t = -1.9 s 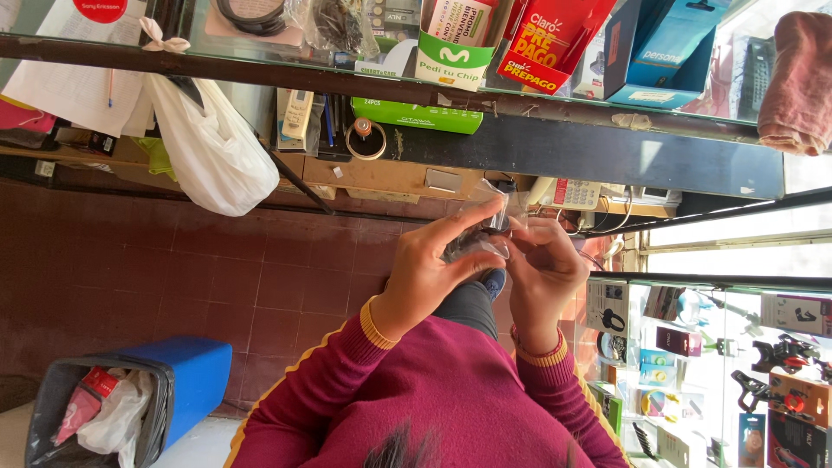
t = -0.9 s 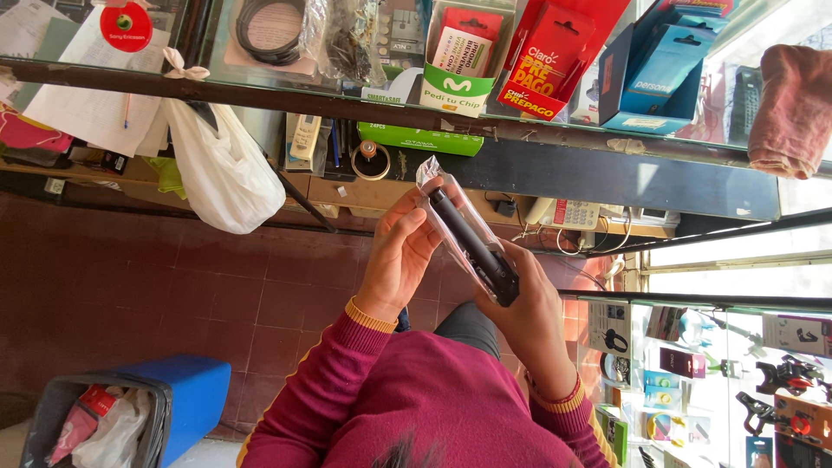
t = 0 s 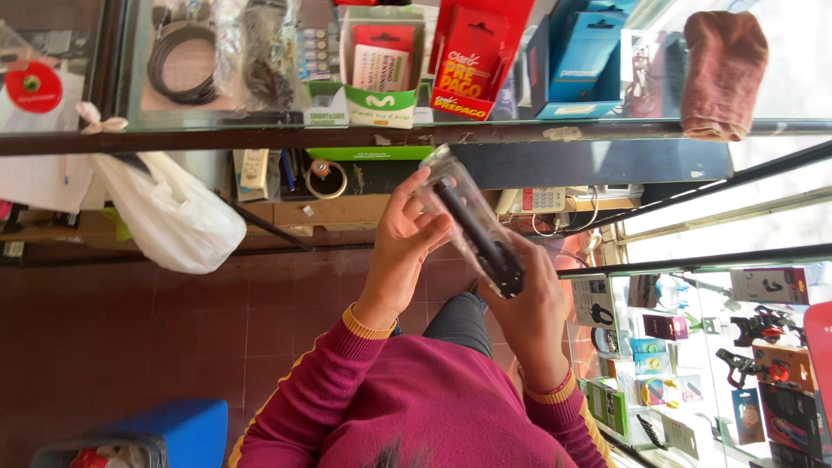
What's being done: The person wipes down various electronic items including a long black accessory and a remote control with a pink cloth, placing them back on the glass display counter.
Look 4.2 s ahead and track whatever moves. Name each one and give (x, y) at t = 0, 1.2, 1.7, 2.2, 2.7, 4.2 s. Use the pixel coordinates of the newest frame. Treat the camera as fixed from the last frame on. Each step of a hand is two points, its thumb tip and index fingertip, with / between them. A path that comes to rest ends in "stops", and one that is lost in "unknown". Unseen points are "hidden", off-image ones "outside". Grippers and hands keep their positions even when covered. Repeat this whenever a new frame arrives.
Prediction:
black selfie stick in clear plastic sleeve: (473, 227) (636, 34) (649, 39) stops
pink cloth: (722, 74) (722, 74) (775, 66) outside stops
black remote control: hidden (728, 30) (728, 30) (728, 30) (701, 55) (669, 158)
left hand: (452, 216)/(429, 169) (592, 190)/(586, 171) (648, 177)/(648, 166) (646, 205)/(648, 202) (587, 217)/(589, 210) (566, 214)/(568, 210)
right hand: (480, 277)/(507, 234) (605, 95)/(651, 57) (727, 113)/(733, 90) (803, 179)/(820, 184) (680, 112)/(682, 111) (615, 209)/(637, 218)

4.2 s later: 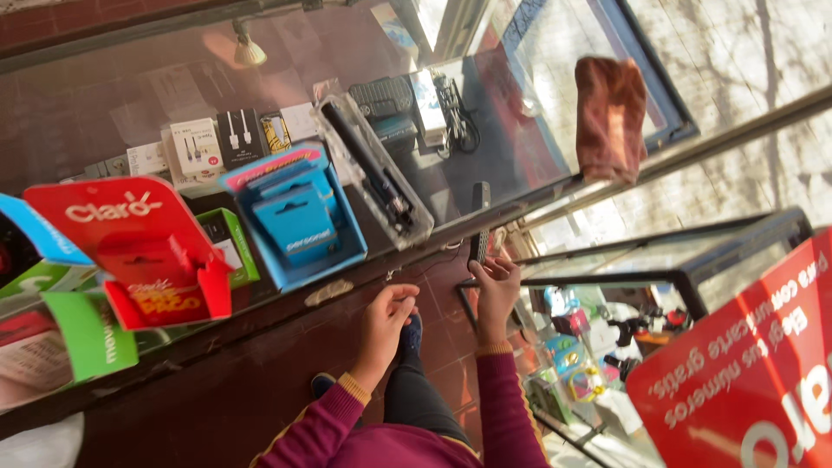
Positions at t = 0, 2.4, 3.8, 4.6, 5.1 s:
pink cloth: (610, 118) (364, 315) (264, 393) (207, 431) outside
black remote control: (480, 229) outside outside outside (157, 462)
left hand: (412, 299)/(415, 291) (237, 415)/(253, 377) (207, 431)/(222, 395) (191, 425)/(194, 389) (190, 427)/(178, 392)
right hand: (469, 262)/(494, 260) (380, 333)/(377, 299) (292, 413)/(252, 423) (241, 453)/(208, 460) outside

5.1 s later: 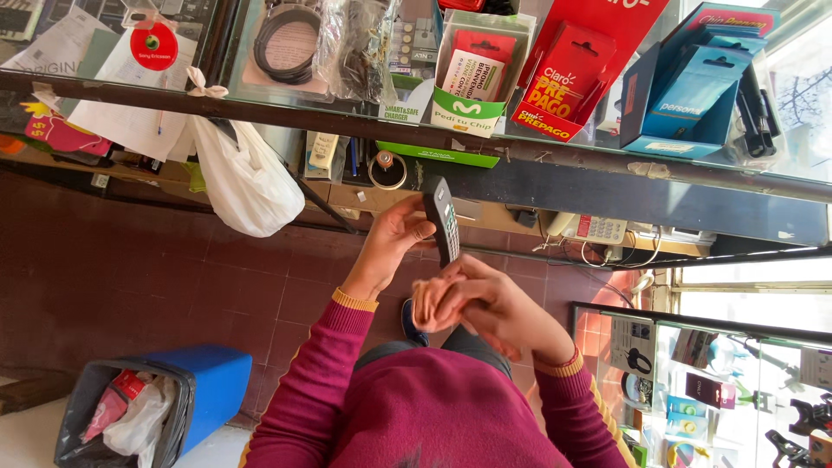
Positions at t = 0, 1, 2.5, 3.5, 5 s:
pink cloth: (435, 306) (439, 316) (456, 269) (437, 255) (424, 258)
black remote control: (443, 226) (439, 230) (416, 233) (410, 213) (420, 241)
left hand: (441, 229)/(442, 201) (432, 229)/(434, 203) (403, 228)/(411, 205) (406, 213)/(406, 201) (409, 213)/(414, 238)
right hand: (465, 302)/(443, 305) (470, 313)/(447, 318) (472, 282)/(449, 272) (462, 283)/(438, 273) (443, 263)/(419, 264)

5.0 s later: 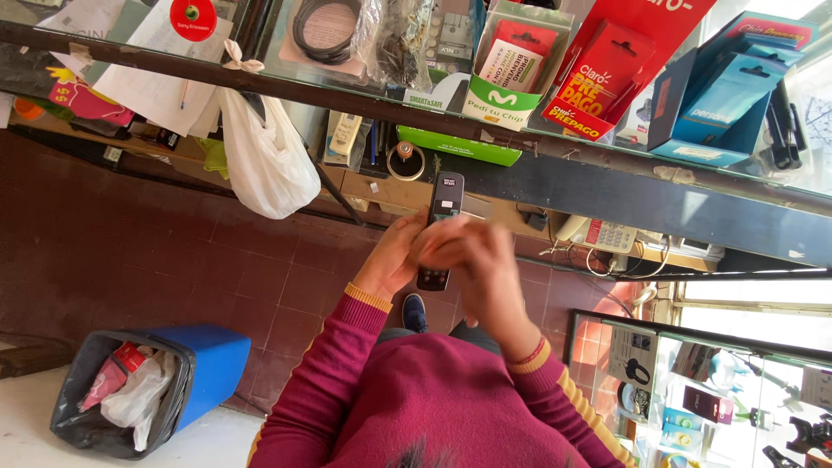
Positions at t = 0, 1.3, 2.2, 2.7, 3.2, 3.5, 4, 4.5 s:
pink cloth: (445, 244) (460, 281) (570, 301) (698, 285) (763, 223) (810, 198) (772, 214) (800, 216)
black remote control: (442, 227) (381, 156) (398, 13) hidden hidden hidden hidden hidden
remote control in clear plastic wrap: hidden hidden hidden hidden hidden hidden (810, 146) outside
left hand: (433, 199)/(435, 224) (349, 107)/(374, 119) (394, 28)/(388, 1) unknown
right hand: (462, 251)/(440, 249) (472, 288)/(458, 289) (570, 312)/(566, 302) (712, 273)/(716, 255) (812, 210)/(797, 197) outside/(827, 174) (804, 182)/(795, 186) outside/(816, 202)

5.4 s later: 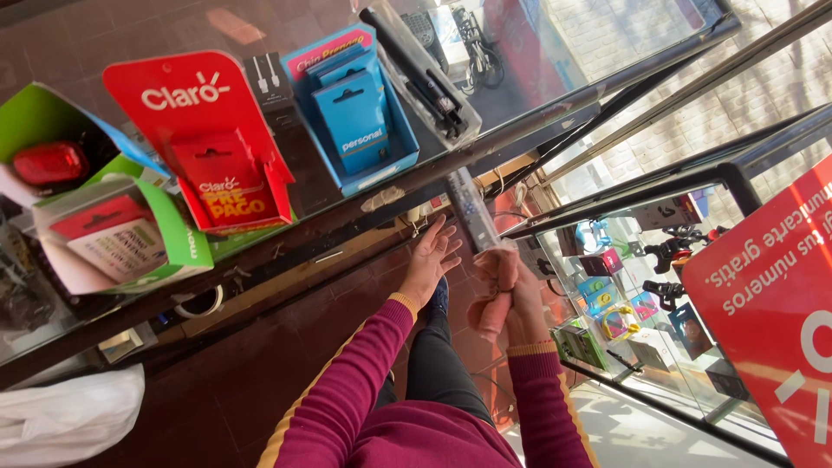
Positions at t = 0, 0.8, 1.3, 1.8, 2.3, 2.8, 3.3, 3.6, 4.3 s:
pink cloth: (491, 296) (428, 342) (313, 295) (280, 313) (284, 286) (330, 292) (309, 373) (276, 334) (339, 381)
remote control in clear plastic wrap: (473, 214) (350, 286) (339, 321) (297, 324) (298, 320) (282, 325) (287, 308) (290, 312) (297, 311)
left hand: (445, 238)/(442, 216) (333, 303)/(351, 290) (321, 335)/(340, 319) (280, 340)/(302, 316) (281, 335)/(299, 318) (258, 344)/(280, 327) (269, 330)/(287, 311) (269, 323)/(291, 304) (283, 332)/(297, 309)
right hand: (499, 257)/(490, 264) (427, 292)/(413, 307) (330, 311)/(305, 309) (308, 323)/(271, 322) (313, 310)/(284, 300) (354, 303)/(333, 295) (337, 363)/(309, 375) (298, 336)/(268, 351) (311, 356)/(318, 352)

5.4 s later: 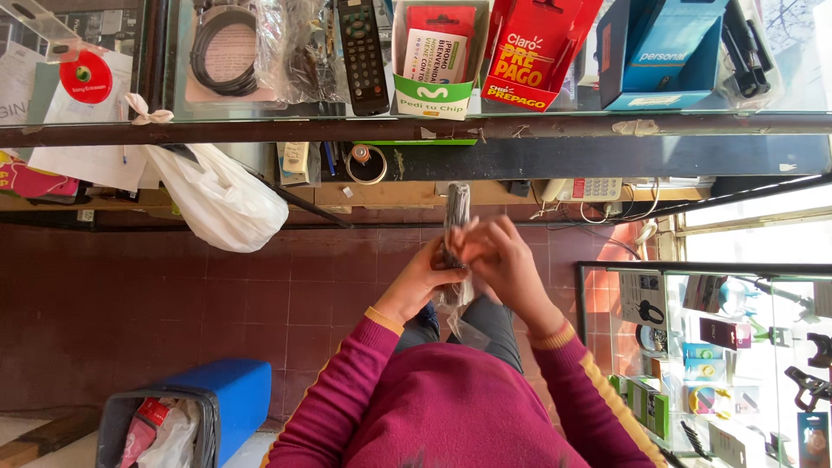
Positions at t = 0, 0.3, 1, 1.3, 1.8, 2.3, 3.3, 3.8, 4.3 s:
pink cloth: (468, 243) (514, 243) (465, 302) (473, 234) (457, 279) (457, 269) (617, 242) (713, 172) (696, 104)
remote control in clear plastic wrap: (455, 244) (452, 248) (445, 230) (450, 231) (397, 225) outside (284, 19) hidden hidden
left hand: (472, 273)/(464, 237) (450, 275)/(458, 254) (430, 251)/(448, 239) (430, 247)/(452, 237) (384, 257)/(392, 217) (321, 70)/(244, 22) (546, 252)/(554, 251) (573, 211)/(577, 212) (563, 174)/(565, 178)
right hand: (473, 259)/(475, 238) (515, 241)/(512, 216) (490, 310)/(467, 300) (491, 261)/(476, 240) (480, 287)/(454, 281) (482, 274)/(456, 266) (656, 216)/(637, 201) (721, 143)/(736, 139) (707, 68)/(724, 79)

